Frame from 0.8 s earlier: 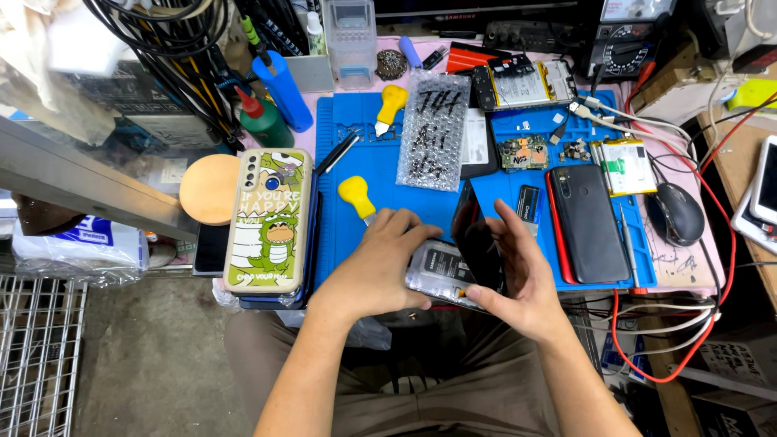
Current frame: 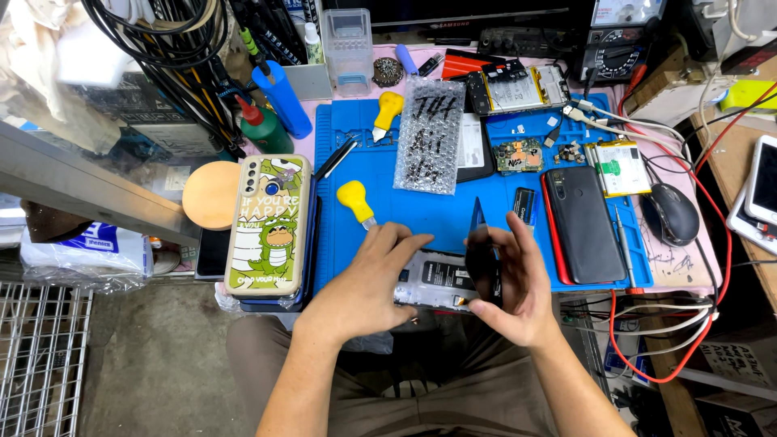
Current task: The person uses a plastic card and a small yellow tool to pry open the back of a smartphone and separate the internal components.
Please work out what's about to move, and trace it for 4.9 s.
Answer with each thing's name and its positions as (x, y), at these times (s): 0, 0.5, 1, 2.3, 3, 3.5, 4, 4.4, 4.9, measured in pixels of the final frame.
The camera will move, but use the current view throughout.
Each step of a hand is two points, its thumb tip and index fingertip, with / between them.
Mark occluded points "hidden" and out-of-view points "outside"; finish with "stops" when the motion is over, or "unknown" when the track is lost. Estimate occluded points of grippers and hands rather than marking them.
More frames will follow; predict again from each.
black phone display panel: (482, 255) (478, 256) (474, 249) (455, 230) (471, 220) (458, 237) (457, 232) (481, 210) (476, 222)
opened smartphone body with exposed metal frame: (435, 280) (435, 281) (433, 283) (431, 254) (441, 251) (429, 259) (428, 258) (452, 246) (425, 225)
left hand: (412, 313)/(426, 237) (417, 313)/(426, 245) (411, 313)/(427, 248) (410, 281)/(429, 219) (405, 283)/(421, 221) (406, 275)/(428, 220) (424, 278)/(422, 223) (421, 253)/(427, 242) (451, 279)/(460, 257)
right hand: (473, 305)/(512, 216) (471, 306)/(515, 218) (468, 300)/(510, 211) (452, 268)/(508, 201) (460, 269)/(528, 189) (454, 277)/(516, 198) (451, 278)/(507, 195) (465, 263)/(517, 181) (463, 272)/(523, 184)

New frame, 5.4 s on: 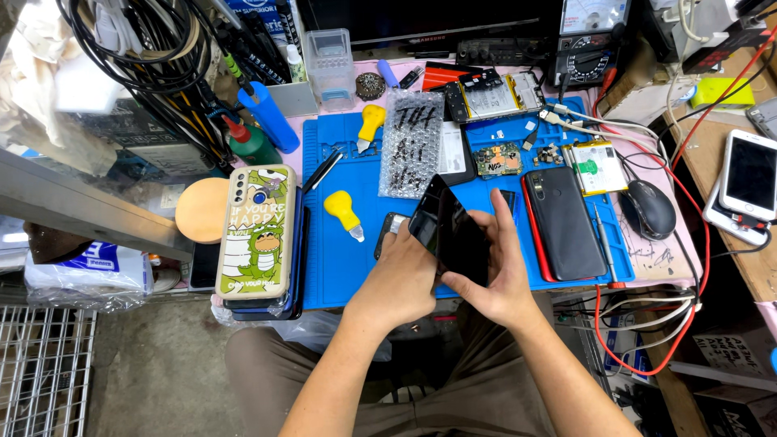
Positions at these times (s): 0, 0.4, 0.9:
black phone display panel: (452, 233) (556, 194) (455, 244)
opened smartphone body with exposed metal frame: (397, 227) (439, 250) (402, 223)
left hand: (428, 286)/(448, 244) (427, 287)/(420, 257) (439, 270)/(390, 194)
right hand: (444, 279)/(497, 193) (561, 233)/(547, 183) (493, 235)/(453, 235)

